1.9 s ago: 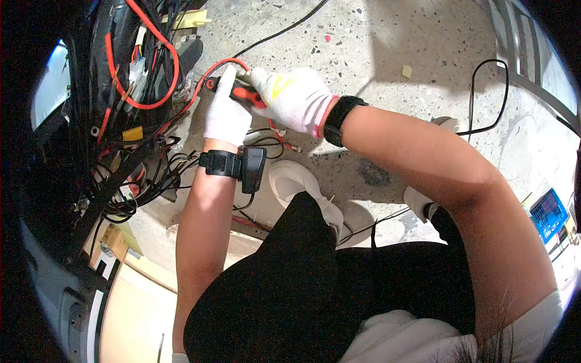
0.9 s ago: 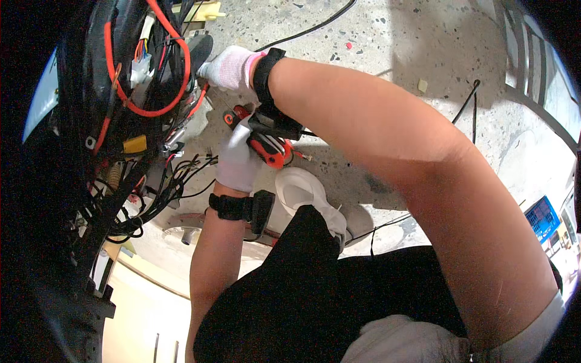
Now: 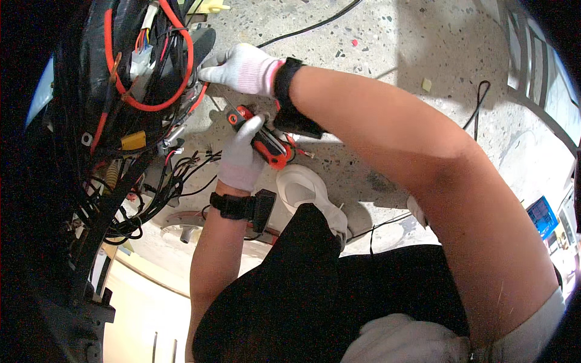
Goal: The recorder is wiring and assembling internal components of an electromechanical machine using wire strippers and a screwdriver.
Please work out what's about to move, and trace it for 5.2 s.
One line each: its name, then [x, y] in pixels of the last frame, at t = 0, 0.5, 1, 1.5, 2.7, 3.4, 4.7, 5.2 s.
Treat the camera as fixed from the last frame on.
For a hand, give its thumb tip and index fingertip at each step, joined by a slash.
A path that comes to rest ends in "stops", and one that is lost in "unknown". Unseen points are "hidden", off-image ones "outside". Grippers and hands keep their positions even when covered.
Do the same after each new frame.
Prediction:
red and black folding hex key set: [260, 137] [254, 97] [257, 90] [257, 87] [258, 99] [292, 124] [283, 48] [273, 44]
left hand: [256, 116]/[263, 112] [219, 69]/[248, 72] [220, 68]/[246, 66] [222, 65]/[253, 59] [250, 78]/[248, 68] [297, 107]/[288, 96] [245, 41]/[260, 49] [249, 50]/[241, 48]
right hand: [200, 78]/[212, 75] [250, 94]/[263, 104] [260, 94]/[278, 96] [266, 90]/[288, 112] [189, 84]/[212, 74] [258, 52]/[253, 69] [302, 36]/[307, 70] [292, 22]/[305, 62]

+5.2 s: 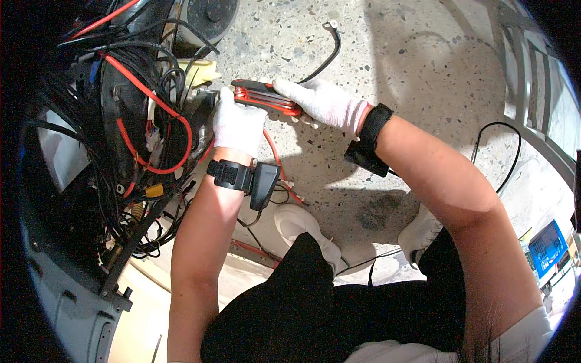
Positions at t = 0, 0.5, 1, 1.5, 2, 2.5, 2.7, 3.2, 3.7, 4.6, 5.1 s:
red and black folding hex key set: [267, 97] [265, 99] [258, 99] [259, 102] [267, 101] [260, 104] [264, 111] [270, 111] [261, 103] [268, 104] [262, 111]
left hand: [250, 100]/[244, 96] [225, 90]/[236, 92] [223, 82]/[246, 83] [243, 82]/[254, 83] [239, 76]/[250, 80] [258, 110]/[257, 80] [258, 104]/[258, 88] [247, 92]/[249, 85] [237, 91]/[253, 86] [248, 85]/[261, 92] [246, 92]/[255, 94]
right hand: [274, 85]/[293, 116] [275, 82]/[287, 122] [254, 115]/[279, 112] [277, 112]/[281, 101] [278, 86]/[293, 124] [278, 129]/[291, 108] [274, 140]/[279, 110] [287, 106]/[304, 103] [277, 127]/[295, 107] [292, 132]/[292, 91] [261, 109]/[288, 114]

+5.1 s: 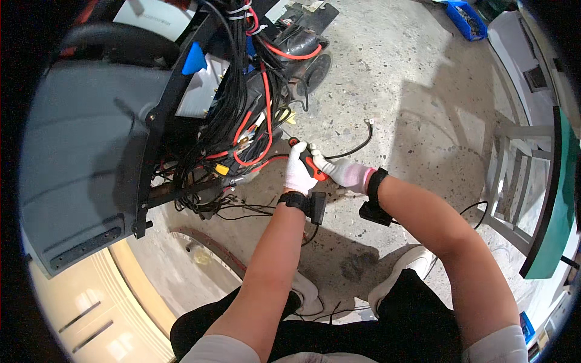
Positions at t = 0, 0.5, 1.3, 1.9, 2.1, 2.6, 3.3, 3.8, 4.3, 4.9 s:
red and black folding hex key set: [308, 160] [313, 156] [312, 154] [311, 159] [309, 158] [320, 153] [315, 153] [316, 154] [317, 152] [316, 146]
left hand: [303, 142]/[308, 146] [295, 140]/[315, 139] [295, 141]/[314, 133] [303, 144]/[316, 147] [298, 143]/[316, 139] [308, 148]/[311, 146] [303, 140]/[311, 141] [288, 133]/[304, 135] [287, 135]/[304, 132] [286, 131]/[304, 126]
right hand: [312, 157]/[322, 170] [319, 154]/[329, 168] [318, 158]/[335, 164] [315, 181]/[329, 168] [312, 168]/[324, 166] [319, 172]/[337, 161] [318, 173]/[329, 151] [321, 178]/[337, 164] [324, 172]/[339, 160] [314, 158]/[330, 167]

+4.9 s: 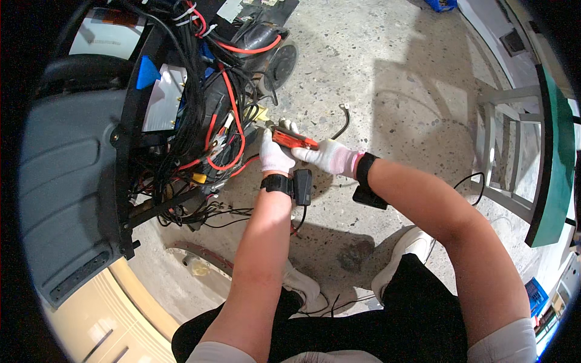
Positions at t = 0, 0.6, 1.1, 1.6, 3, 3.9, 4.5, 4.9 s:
red and black folding hex key set: [293, 140] [293, 154] [290, 146] [295, 146] [348, 181] [348, 185] [346, 162] [366, 156]
small metal fitting: hidden hidden [323, 174] hidden [384, 78] hidden hidden hidden
left hand: [262, 130]/[279, 122] [268, 131]/[281, 131] [259, 129]/[279, 124] [279, 126]/[288, 132] [359, 171]/[354, 167] [363, 175]/[354, 173] [326, 138]/[341, 144] [270, 128]/[271, 131]
right hand: [292, 153]/[311, 159] [308, 166]/[310, 157] [306, 160]/[305, 171] [305, 164]/[315, 147] [403, 56]/[374, 63] [455, 14]/[444, 10] [362, 158]/[365, 154] [364, 176]/[368, 182]

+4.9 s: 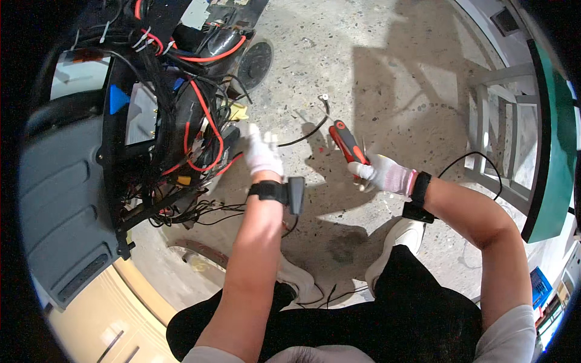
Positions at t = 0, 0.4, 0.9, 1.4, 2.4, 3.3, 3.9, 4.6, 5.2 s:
red and black folding hex key set: [349, 146] [349, 157] [354, 157] [350, 158] [337, 183] [332, 183] [338, 187] [338, 186] [337, 172]
left hand: [252, 125]/[256, 127] [227, 128]/[232, 126] [230, 126]/[233, 132] [231, 127]/[232, 132] [234, 161]/[235, 165] [224, 169]/[228, 159] [229, 160]/[227, 155] [247, 153]/[247, 149] [313, 156]/[331, 155]
right hand: [347, 167]/[353, 173] [350, 179]/[357, 182] [354, 178]/[362, 180] [351, 180]/[359, 183] [340, 203]/[351, 210] [335, 205]/[347, 210] [341, 209]/[353, 216] [341, 206]/[351, 214] [335, 193]/[347, 198]

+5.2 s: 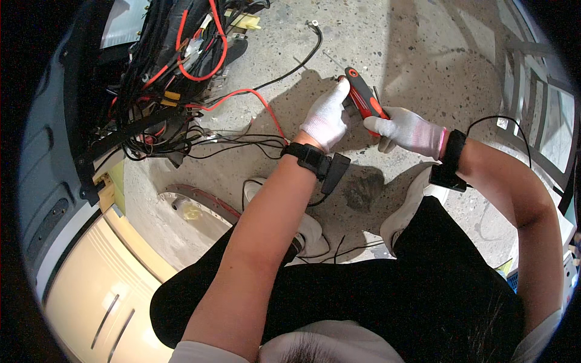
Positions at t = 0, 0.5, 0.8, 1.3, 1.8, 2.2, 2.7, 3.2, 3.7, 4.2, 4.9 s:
red and black folding hex key set: [365, 99] [330, 94] [280, 93] [310, 99] [312, 91] [319, 84] [345, 63] [363, 61] [355, 65] [343, 73] [351, 89]
left hand: [337, 77]/[356, 81] [291, 66]/[311, 66] [243, 84]/[262, 77] [275, 71]/[283, 63] [285, 54]/[295, 39] [272, 41]/[295, 26] [304, 37]/[321, 32] [321, 35]/[324, 34] [333, 47]/[344, 48] [331, 59]/[338, 59] [348, 72]/[349, 74]
right hand: [363, 121]/[373, 132] [334, 123]/[354, 127] [291, 118]/[317, 111] [318, 130]/[312, 89] [331, 133]/[320, 72] [333, 126]/[333, 69] [343, 87]/[353, 68] [368, 36]/[351, 60] [358, 40]/[340, 77] [346, 70]/[364, 100] [372, 107]/[377, 99]

